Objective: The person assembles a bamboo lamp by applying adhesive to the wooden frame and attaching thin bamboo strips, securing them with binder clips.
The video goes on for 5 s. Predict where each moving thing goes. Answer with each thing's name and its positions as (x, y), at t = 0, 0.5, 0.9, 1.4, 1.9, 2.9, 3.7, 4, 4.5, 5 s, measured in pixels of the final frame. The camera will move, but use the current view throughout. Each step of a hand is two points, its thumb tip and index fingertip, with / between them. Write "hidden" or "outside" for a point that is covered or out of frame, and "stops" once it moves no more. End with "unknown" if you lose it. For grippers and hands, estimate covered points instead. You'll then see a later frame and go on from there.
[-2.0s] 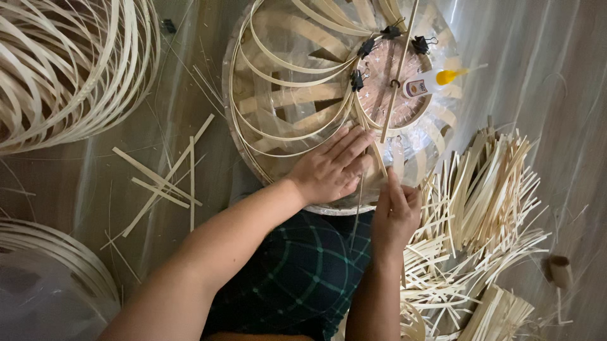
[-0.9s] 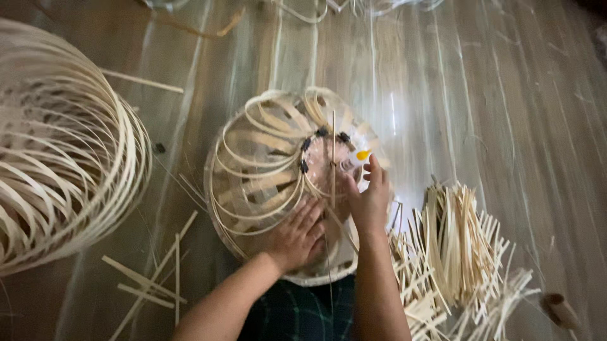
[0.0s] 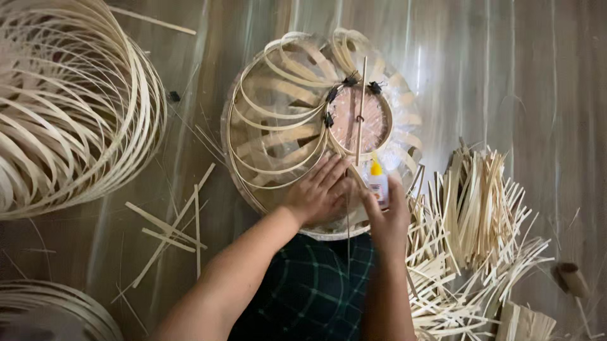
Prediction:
glue bottle with yellow nozzle: (377, 184) (352, 173) (350, 171) (351, 171) (357, 177) (388, 126) (385, 119) stops
thin bamboo strip: (348, 213) (348, 220) (345, 214) (344, 210) (344, 208) (345, 215) (349, 224) (349, 227) (353, 234) (351, 250)
thin bamboo strip: (361, 185) hidden hidden hidden hidden (371, 196) (384, 218) (386, 221) (394, 232) (380, 235)
left hand: (347, 196)/(352, 175) (343, 190)/(346, 165) (341, 187)/(347, 162) (344, 187)/(347, 162) (343, 184)/(345, 161) (343, 191)/(352, 170) (340, 194)/(349, 177) (340, 195)/(349, 178) (343, 198)/(353, 180) (337, 208)/(341, 190)
right hand: (366, 194)/(379, 180) (343, 178)/(360, 166) (340, 172)/(360, 161) (342, 173)/(358, 163) (349, 178)/(364, 170) (376, 134)/(392, 121) (426, 219)/(429, 218) (377, 249)/(373, 244) (376, 258)/(375, 258) (383, 257)/(384, 255)

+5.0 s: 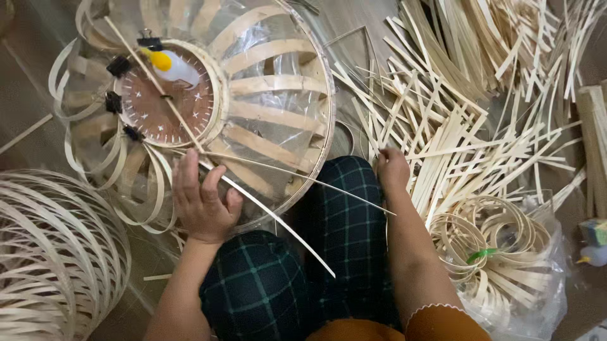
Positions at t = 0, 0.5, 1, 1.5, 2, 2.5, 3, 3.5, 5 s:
black binder clip: hidden hidden hidden (365, 147) (396, 161) (389, 125) (185, 128) (168, 128) (167, 116)
thin bamboo strip: (275, 216) (259, 202) (254, 200) (261, 208) (261, 207) (274, 216) (257, 188) (249, 180) (245, 174)
left hand: (231, 186)/(218, 167) (233, 185)/(220, 163) (229, 184)/(218, 159) (227, 184)/(217, 164) (229, 181)/(216, 161) (236, 173)/(219, 151) (237, 168)/(223, 147) (234, 161)/(218, 140) (233, 160)/(215, 132)
right hand: (380, 156)/(382, 152) (337, 109)/(342, 90) (339, 116)/(341, 108) (368, 145)/(369, 142) (398, 155)/(402, 149) (400, 127)/(405, 121) (194, 120)/(197, 122) (176, 118)/(174, 117) (174, 118)/(164, 95)

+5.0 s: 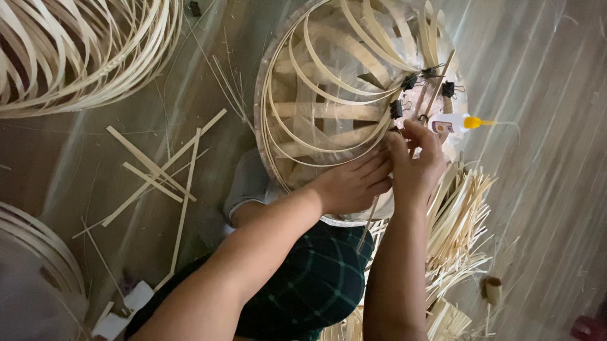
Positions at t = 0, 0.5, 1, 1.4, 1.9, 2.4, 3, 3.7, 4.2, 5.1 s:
thin bamboo strip: (373, 208) (368, 217) (362, 221) (366, 221) (356, 219) (339, 197) (370, 206) (380, 201) (369, 201) (322, 187)
thin bamboo strip: hidden (400, 220) (388, 211) (389, 213) (399, 228) (409, 214) stops
left hand: (374, 191)/(392, 169) (376, 198)/(393, 178) (375, 208)/(394, 193) (376, 204)/(395, 191) (376, 203)/(397, 189) (267, 188)/(278, 182) (263, 161)/(253, 140) (260, 163)/(254, 146) (256, 165)/(251, 148) (255, 162)/(249, 149)
right hand: (393, 136)/(410, 124) (426, 219)/(433, 209) (406, 218)/(410, 210) (412, 206)/(419, 199) (336, 265)/(341, 249) (359, 267)/(365, 258) (300, 193)/(293, 184) (296, 186)/(288, 179) (281, 192)/(274, 177) (364, 261)/(368, 257)

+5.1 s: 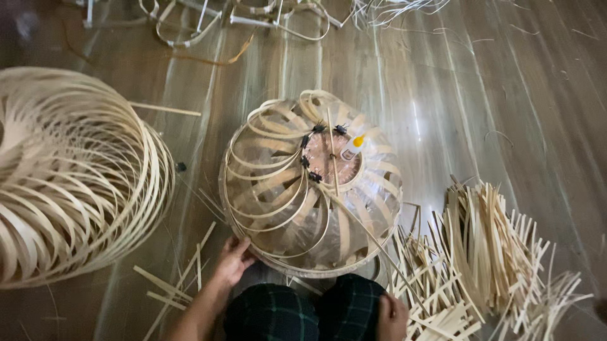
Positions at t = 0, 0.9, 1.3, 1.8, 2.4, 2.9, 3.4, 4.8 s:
knife with dark handle: hidden hidden (453, 324) (313, 277) (296, 262) (304, 268) (302, 238) (283, 218)
thin bamboo strip: (318, 239) (324, 234) (339, 226) (352, 216) (356, 214) (341, 210) stops
thin bamboo strip: (374, 240) (374, 240) (374, 240) (374, 240) (374, 240) (374, 240) (374, 240) (357, 222)
left hand: (247, 238)/(244, 232) (254, 233)/(258, 229) (255, 232)/(256, 228) (257, 225)/(258, 223) (259, 227)/(257, 223) (313, 290)/(318, 258) (321, 232)/(330, 228) (292, 202)/(298, 197)
right hand: (384, 292)/(388, 286) (394, 308)/(397, 322) (468, 323)/(465, 333) (324, 305)/(330, 289) (302, 276)/(302, 260) (295, 266)/(300, 238) (383, 279)/(401, 262) (299, 244)/(303, 244)

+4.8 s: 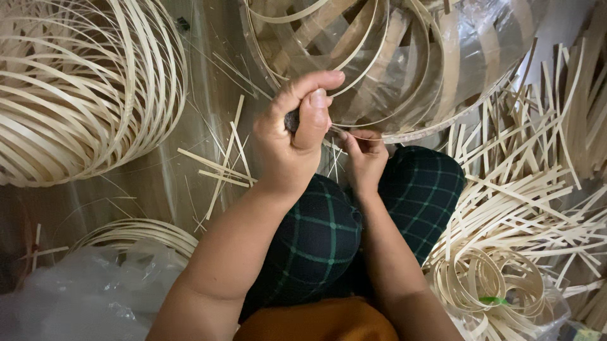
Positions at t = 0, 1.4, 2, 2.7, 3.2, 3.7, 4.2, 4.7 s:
knife with dark handle: (305, 123) (385, 156) (383, 141) (465, 204) hidden hidden hidden hidden
thin bamboo strip: (432, 99) (412, 86) (433, 82) (339, 103) stops
left hand: (318, 95)/(329, 84) (419, 158)/(432, 145) (404, 176)/(425, 134) (291, 132)/(299, 94) (287, 132)/(298, 93) (289, 139)/(298, 100) (259, 102)/(233, 54) (262, 113)/(245, 86)
right hand: (346, 135)/(351, 134) (353, 124)/(352, 120) (352, 127)/(354, 109) (456, 197)/(463, 203) (430, 201)/(434, 206) (459, 103)/(449, 101) (364, 157)/(359, 149) (367, 156)/(360, 152)

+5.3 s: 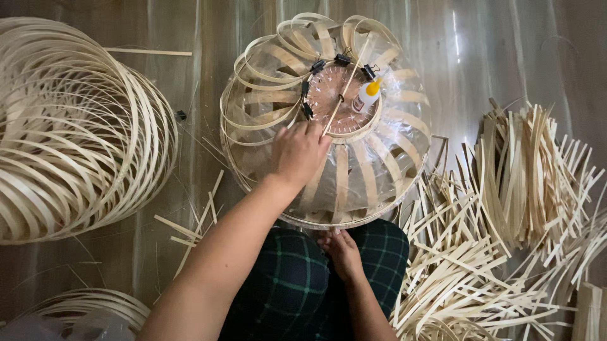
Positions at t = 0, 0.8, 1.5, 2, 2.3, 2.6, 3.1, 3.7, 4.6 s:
short bamboo offcut: hidden hidden (304, 139) (234, 188) (228, 201) (228, 209) (228, 220) (233, 217) hidden
flat pale bamboo strip: hidden hidden hidden hidden hidden hidden hidden (428, 279) (387, 269)
left hand: (329, 138)/(318, 133) (320, 129)/(311, 133) (313, 140)/(303, 117) (239, 209)/(232, 196) (241, 219)/(239, 212) (230, 221)/(232, 219) (232, 231)/(231, 226) (234, 236)/(233, 230) (330, 218)/(331, 202)
right hand: (336, 230)/(328, 227) (334, 227)/(324, 226) (417, 239)/(408, 233) (416, 258)/(419, 255) (422, 268)/(423, 265) (406, 275)/(410, 278) (413, 257)/(435, 253) (436, 266)/(440, 270) (375, 267)/(377, 248)

